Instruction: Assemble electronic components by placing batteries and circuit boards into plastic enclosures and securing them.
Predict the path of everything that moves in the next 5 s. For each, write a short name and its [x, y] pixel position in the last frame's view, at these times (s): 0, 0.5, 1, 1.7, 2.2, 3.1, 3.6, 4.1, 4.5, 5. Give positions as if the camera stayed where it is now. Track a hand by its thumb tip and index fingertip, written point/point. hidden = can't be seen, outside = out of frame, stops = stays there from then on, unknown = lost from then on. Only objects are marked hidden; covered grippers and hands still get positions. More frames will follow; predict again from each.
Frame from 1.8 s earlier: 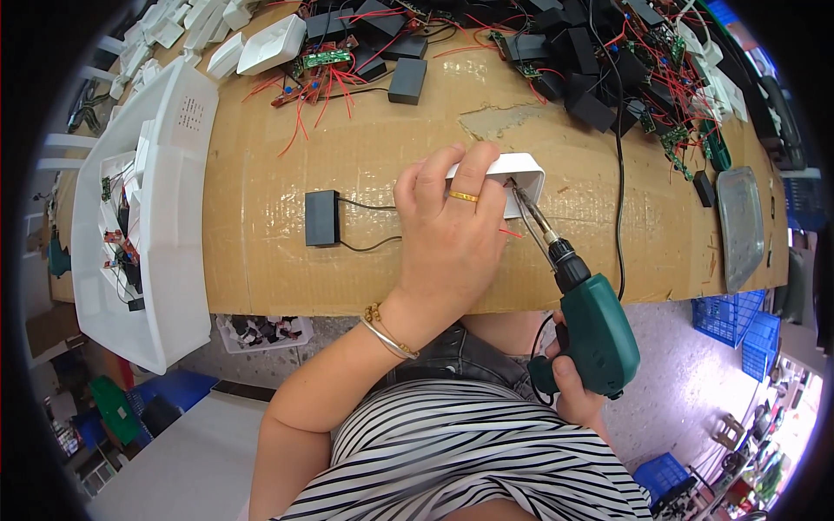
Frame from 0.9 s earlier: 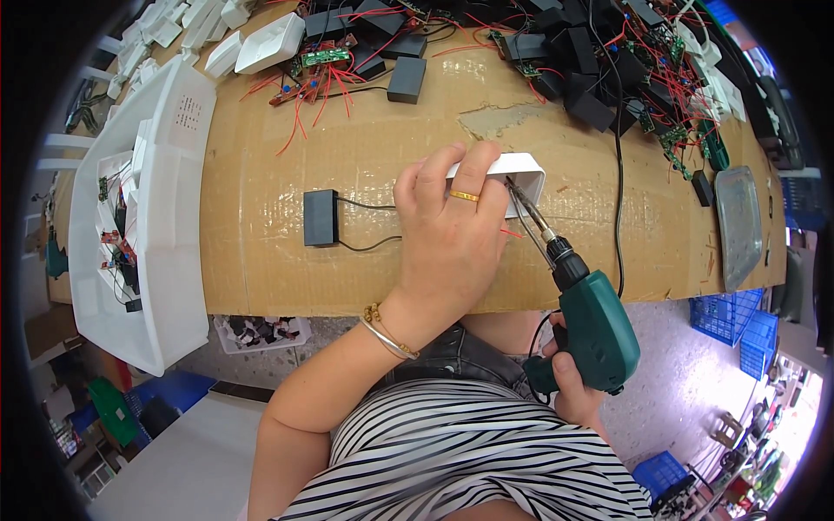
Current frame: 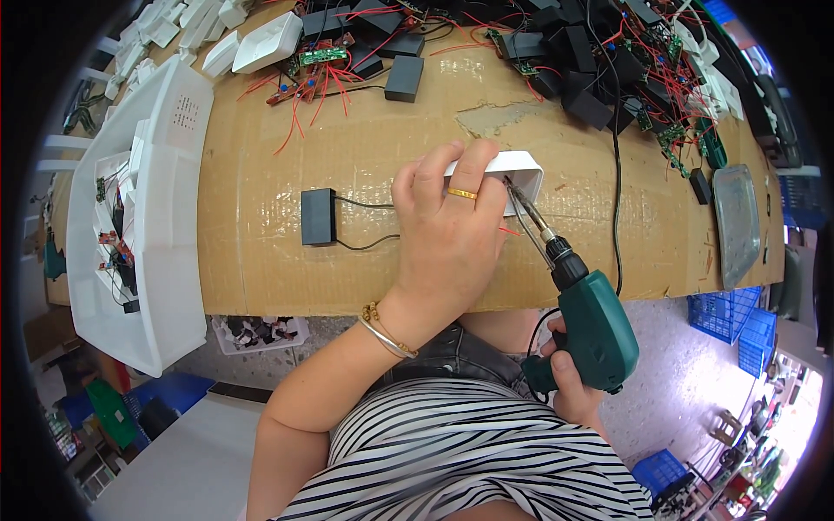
green soldering gun: [594, 323] [591, 323] [594, 327] [592, 323] [590, 325] [594, 326] [595, 324] [616, 361] stops
right hand: [554, 359]/[562, 312] [547, 358]/[555, 319] [554, 362]/[563, 311] [550, 357]/[559, 311] [547, 359]/[556, 316] [553, 362]/[562, 310] [554, 360]/[562, 310] [576, 393]/[575, 333] [571, 389]/[579, 332] [568, 390]/[582, 328]

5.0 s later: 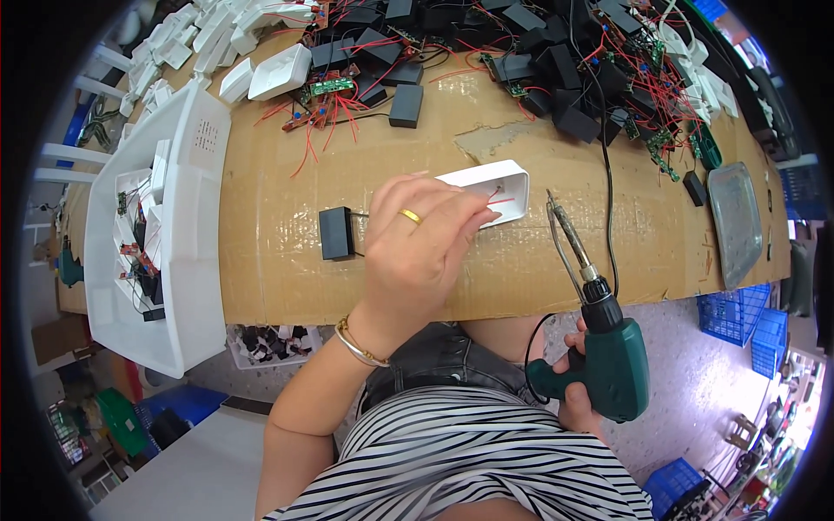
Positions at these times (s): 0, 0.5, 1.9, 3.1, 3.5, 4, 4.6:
green soldering gun: [612, 358] [595, 348] [591, 319] [592, 309] [592, 308] [597, 305] [601, 320]
left hand: [479, 216]/[475, 204] [485, 208]/[475, 199] [492, 198]/[484, 192] stops
right hand: [568, 391]/[581, 333] [550, 384]/[562, 329] [548, 350]/[560, 308] [549, 344]/[558, 304] [552, 340]/[561, 306] [558, 335]/[562, 310] [560, 352]/[569, 305]

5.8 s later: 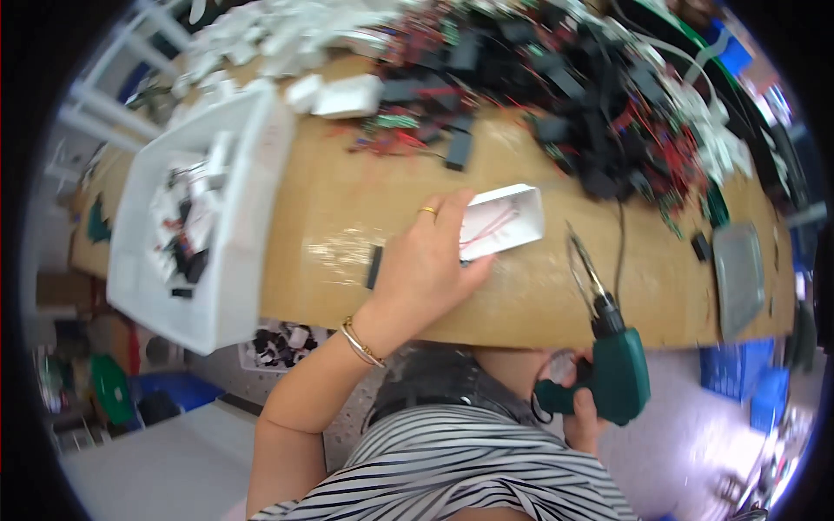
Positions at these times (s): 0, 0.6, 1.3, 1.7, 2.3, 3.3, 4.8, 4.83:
green soldering gun: [618, 365] [635, 304] [636, 306] [627, 307] stops
white plastic enclosure: [495, 221] [179, 215] stops
black battery wired to circuit board: [375, 267] [203, 271] stops
white plastic enclosure: [347, 96] [347, 96] [486, 205] [483, 225] stops
black battery wired to circuit board: [457, 151] [457, 151] [457, 151] [457, 151] [468, 166] [315, 251] [362, 272] [362, 271]
left hand: [481, 259]/[457, 190] [261, 118]/[232, 94] [470, 200]/[470, 182] [437, 156]/[449, 134] [456, 189]/[475, 140] [397, 248]/[417, 228] [463, 224]/[458, 226] [456, 207]/[447, 211]
right hand: [581, 398]/[584, 348] [612, 339]/[606, 296] [608, 343]/[603, 297] [600, 342]/[595, 298] [600, 332]/[597, 292] [606, 334]/[601, 293] [549, 322]/[580, 282] [550, 323]/[581, 284]

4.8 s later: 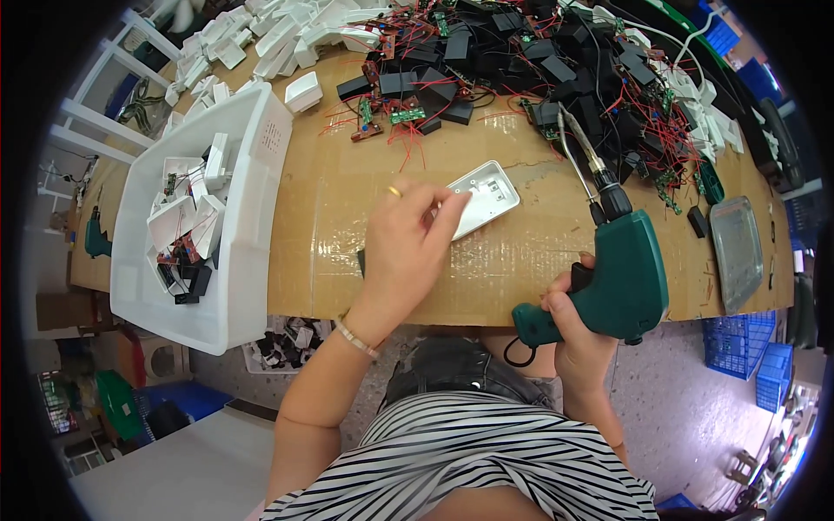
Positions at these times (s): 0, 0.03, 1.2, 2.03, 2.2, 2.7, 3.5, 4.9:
green soldering gun: [625, 270] [627, 272] [621, 326] [638, 328] [632, 327] [637, 323] [621, 343] [610, 343]
white plastic enclosure: [478, 199] [478, 199] [513, 207] [508, 211] [499, 197] [504, 217] [512, 208] [507, 209]
black battery wired to circuit board: [362, 262] [362, 261] [388, 259] [407, 262] [396, 266] [391, 265] [399, 261] [393, 265]
left hand: [458, 207]/[453, 210] [450, 191]/[441, 196] [508, 235]/[501, 229] [519, 251]/[503, 252] [511, 233]/[498, 223] [506, 272]/[497, 265] [512, 229]/[510, 219] [504, 229]/[501, 220]
right hand: [551, 296]/[578, 255] [553, 297]/[580, 257] [589, 358]/[587, 315] [603, 362]/[599, 314] [600, 359]/[593, 315] [607, 354]/[598, 313] [587, 372]/[584, 324] [576, 370]/[580, 326]

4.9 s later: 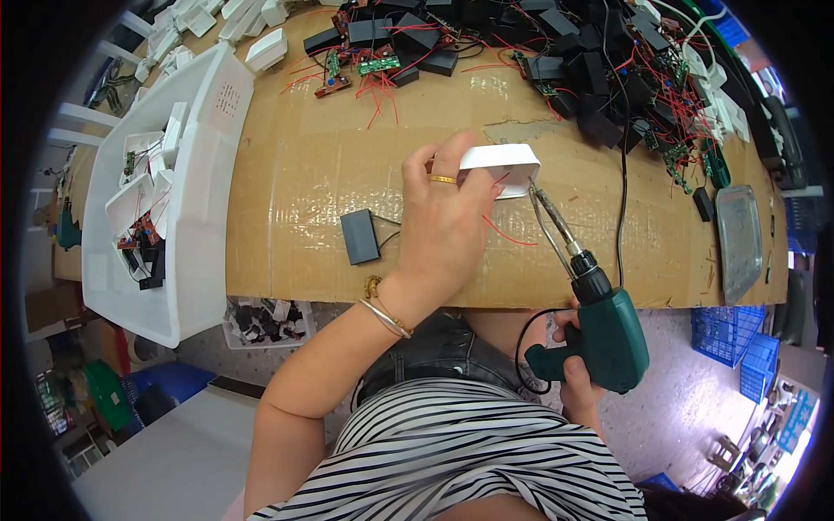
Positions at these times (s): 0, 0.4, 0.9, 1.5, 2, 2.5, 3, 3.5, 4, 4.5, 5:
green soldering gun: [609, 332] [602, 325] [598, 314] [593, 306] stops
right hand: [569, 362]/[574, 310] [559, 354]/[570, 306] [552, 344]/[565, 301] [545, 340]/[562, 299] [549, 331]/[562, 301] [548, 329]/[562, 301] [548, 327]/[563, 301] [552, 336]/[568, 296] [552, 336]/[565, 295] [549, 329]/[564, 300] [550, 329]/[566, 299]

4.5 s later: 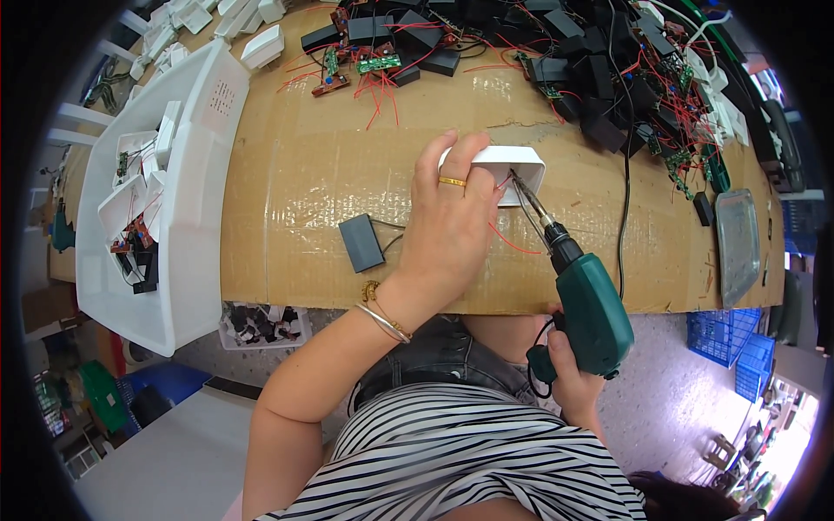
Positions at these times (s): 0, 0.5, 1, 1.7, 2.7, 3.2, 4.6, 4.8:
green soldering gun: [592, 307] [592, 308] [595, 310] [610, 328] [613, 326] [610, 328] [605, 332] [600, 333]
right hand: [548, 334]/[563, 306] [549, 335]/[566, 304] [550, 340]/[564, 305] [568, 356]/[573, 310] [573, 355]/[576, 308] [565, 358]/[579, 307] stops

